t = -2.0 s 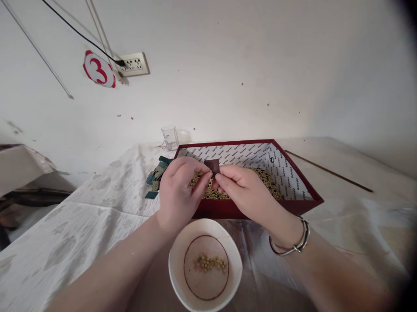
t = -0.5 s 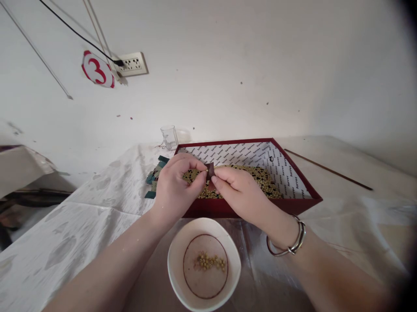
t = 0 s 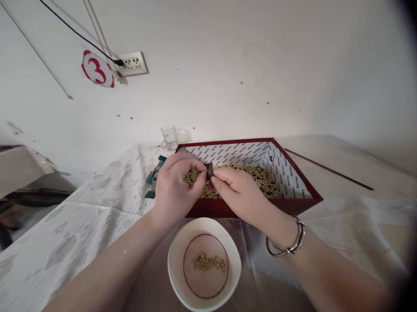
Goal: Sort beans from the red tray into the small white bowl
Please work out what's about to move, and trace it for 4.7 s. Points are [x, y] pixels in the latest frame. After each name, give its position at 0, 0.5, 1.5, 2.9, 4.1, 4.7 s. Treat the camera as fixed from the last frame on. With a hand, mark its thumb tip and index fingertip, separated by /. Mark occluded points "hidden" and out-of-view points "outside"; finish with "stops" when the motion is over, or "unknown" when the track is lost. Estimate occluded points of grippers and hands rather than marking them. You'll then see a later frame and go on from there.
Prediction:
small dark brown sandpaper piece: [209, 170] [209, 167] [208, 168] [206, 171] [206, 174] [215, 161]
left hand: [201, 173]/[205, 172] [206, 175]/[209, 175] [202, 173]/[205, 174] [206, 195]/[203, 189] [200, 174]/[199, 176] [210, 164]/[205, 171]
right hand: [214, 179]/[224, 191] [215, 180]/[227, 190] [214, 178]/[224, 190] [216, 177]/[214, 190] [216, 177]/[212, 187] [222, 169]/[221, 180]

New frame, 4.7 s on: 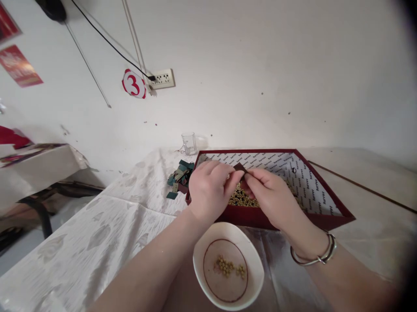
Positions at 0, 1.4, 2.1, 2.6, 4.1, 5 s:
left hand: [237, 171]/[230, 176] [237, 174]/[239, 169] [236, 174]/[237, 173] [233, 171]/[234, 170] [232, 171]/[234, 173] [233, 171]/[238, 167]

